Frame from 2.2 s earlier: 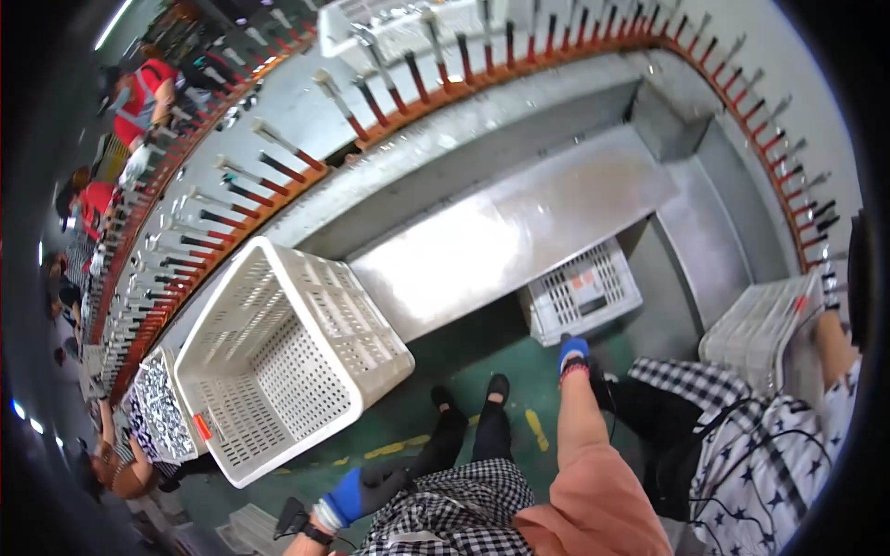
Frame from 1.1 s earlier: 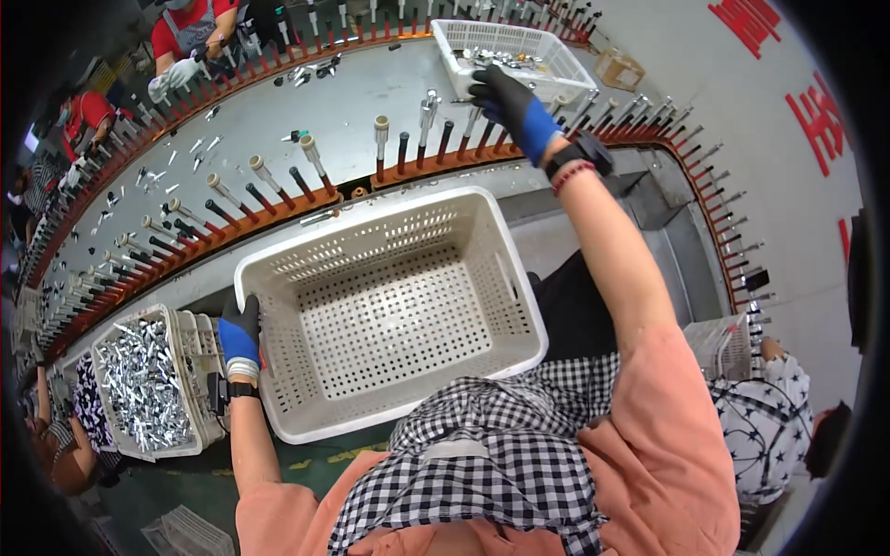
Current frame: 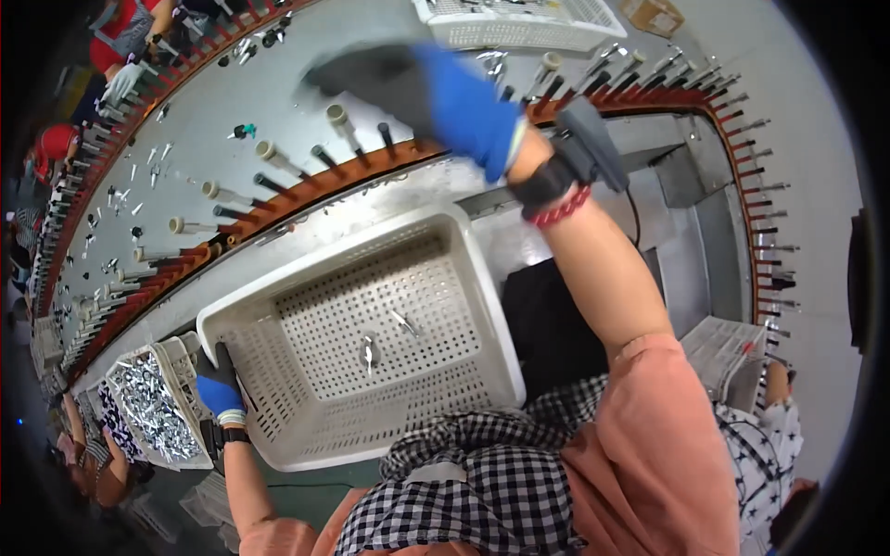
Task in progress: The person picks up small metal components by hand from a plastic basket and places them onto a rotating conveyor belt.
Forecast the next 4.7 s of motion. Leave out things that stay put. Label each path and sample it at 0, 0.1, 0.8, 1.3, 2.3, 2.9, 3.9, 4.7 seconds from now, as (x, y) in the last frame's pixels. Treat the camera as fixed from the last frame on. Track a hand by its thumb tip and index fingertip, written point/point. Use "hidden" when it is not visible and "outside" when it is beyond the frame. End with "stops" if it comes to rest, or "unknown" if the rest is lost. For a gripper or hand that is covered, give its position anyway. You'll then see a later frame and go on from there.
large white perforated plastic basket: (362, 341) (361, 342) (352, 309) (345, 326) (351, 332) (362, 340) (357, 329) (358, 329)
left hand: (217, 345)/(212, 344) (216, 343)/(209, 343) (216, 323)/(209, 323) (214, 337)/(209, 342) (211, 343)/(204, 349) (214, 348)/(206, 355) (216, 338)/(211, 339) (216, 337)/(210, 340)
right hand: (346, 96)/(325, 88) (422, 23)/(407, 20) (536, 1)/(506, 1) (481, 25)/(460, 19) (560, 24)/outside (442, 33)/(441, 71) (466, 64)/(438, 50) (666, 36)/(653, 17)

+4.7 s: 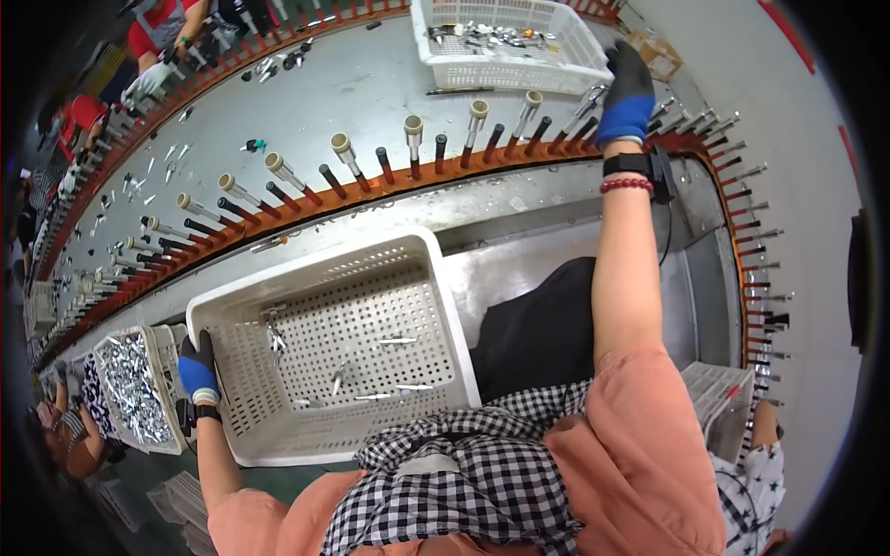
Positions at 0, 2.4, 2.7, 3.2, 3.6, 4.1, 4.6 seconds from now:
large white perforated plastic basket: (337, 350) (355, 352) (338, 362) (340, 347) stops
chrome faucet handle: hidden hidden hidden (566, 81) (345, 203) (305, 233) (318, 290)
right hand: (613, 54)/(603, 38) (502, 48)/(487, 44) (353, 160)/(337, 146) (560, 58)/(542, 65) (319, 145)/(288, 198) (280, 143)/(236, 186) (312, 168)/(272, 220)

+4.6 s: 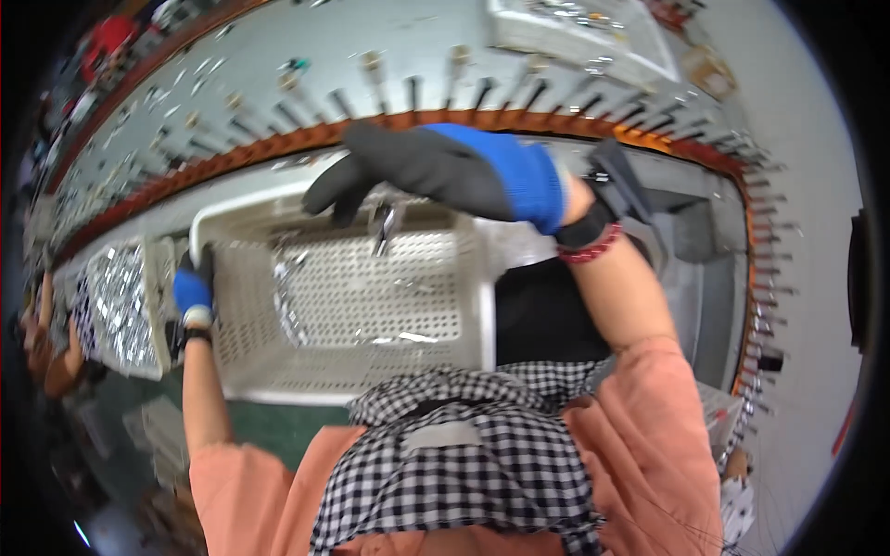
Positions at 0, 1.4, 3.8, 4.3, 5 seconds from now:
left hand: (204, 251)/(197, 254) (207, 251)/(202, 253) (221, 250)/(211, 248) (216, 247)/(211, 256) (223, 243)/(222, 250)
right hand: (417, 94)/(340, 139) (486, 79)/(466, 61) unknown

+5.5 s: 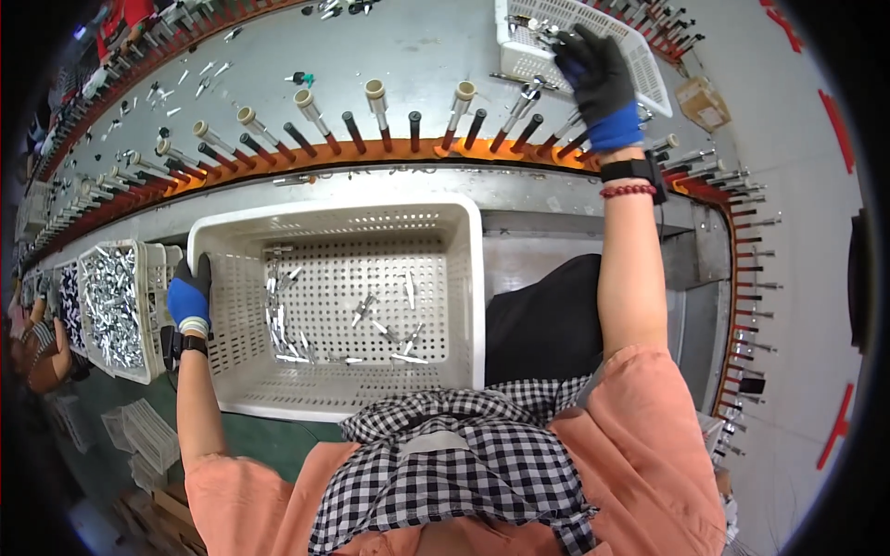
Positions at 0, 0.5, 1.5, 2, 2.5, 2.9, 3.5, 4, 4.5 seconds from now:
large white perforated plastic basket: (341, 306) (329, 309) (323, 317) (344, 317) (378, 326) (384, 335) (384, 332) (382, 322) (383, 330)
left hand: (201, 256)/(193, 262) (193, 267)/(185, 269) (191, 270)/(182, 267) (500, 54)/(513, 58) (514, 140)/(523, 134) (560, 147)/(545, 163) (604, 118)/(577, 141) (607, 80)/(617, 85) (613, 207)/(569, 247)
right hand: (606, 41)/(572, 27) (448, 103)/(426, 83) (307, 244)/(310, 221) (386, 221)/(394, 201) (442, 236)/(450, 207) (431, 240)/(437, 210) (427, 237)/(429, 212) (434, 241)/(438, 213) (435, 234)/(436, 213)

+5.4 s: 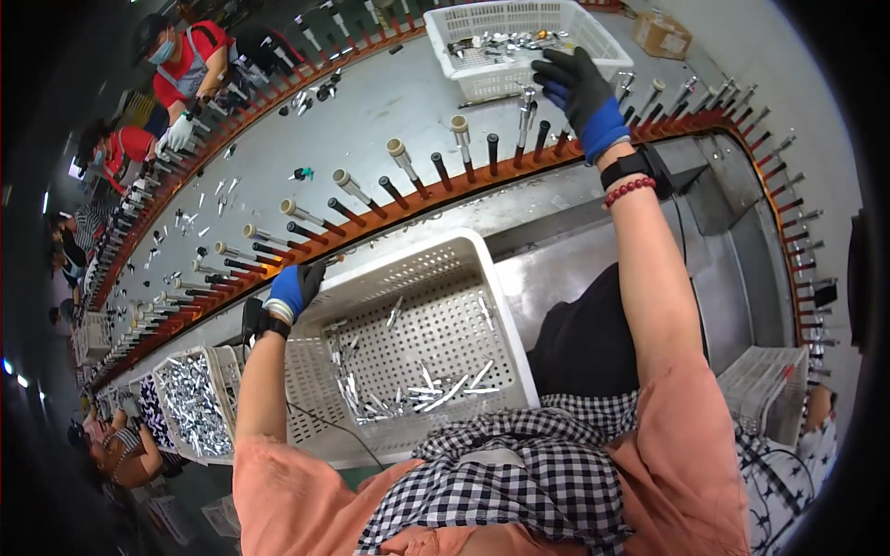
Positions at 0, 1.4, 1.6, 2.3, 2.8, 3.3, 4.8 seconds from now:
chrome faucet handle: hidden (469, 133) (437, 269) hidden hidden hidden hidden
left hand: (319, 266)/(310, 278) (312, 257)/(317, 267) (311, 258)/(314, 267) (311, 263)/(310, 274) (314, 257)/(309, 249) (382, 396)/(378, 398) (430, 344)/(440, 323)
right hand: (575, 47)/(542, 47) (451, 93)/(439, 108) (413, 173)/(403, 177) (540, 85)/(515, 77) unknown

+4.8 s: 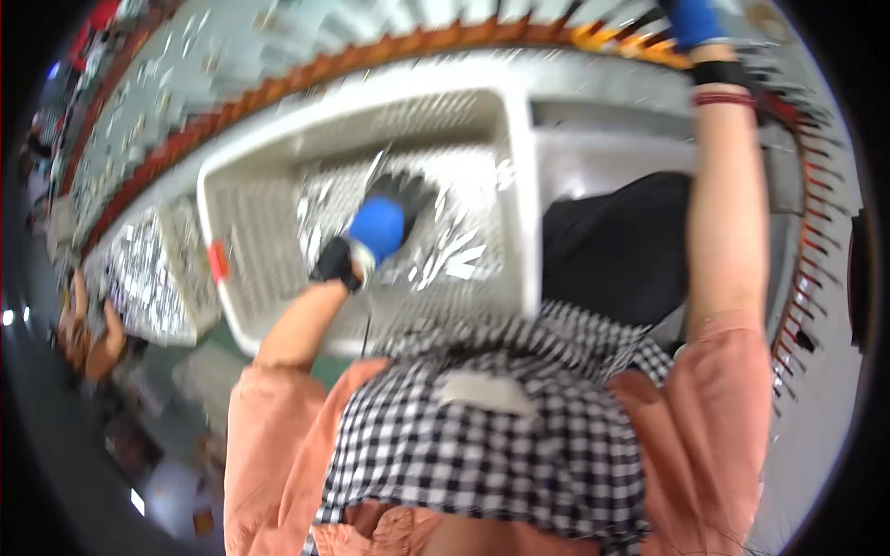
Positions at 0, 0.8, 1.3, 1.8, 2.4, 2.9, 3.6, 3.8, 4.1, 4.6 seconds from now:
chrome faucet handle: hidden hidden hidden hidden hidden hidden (412, 63) (407, 79) (400, 94) hidden
left hand: (415, 212)/(432, 189) (380, 175)/(377, 179) (413, 172)/(390, 132) (406, 211)/(407, 183) (296, 108)/(299, 109) (304, 91)/(304, 86) (439, 86)/(442, 74) (435, 95)/(437, 74) (423, 105)/(424, 78) (295, 132)/(299, 112)
right hand: outside outside outside outside outside/(419, 4) outside outside unknown

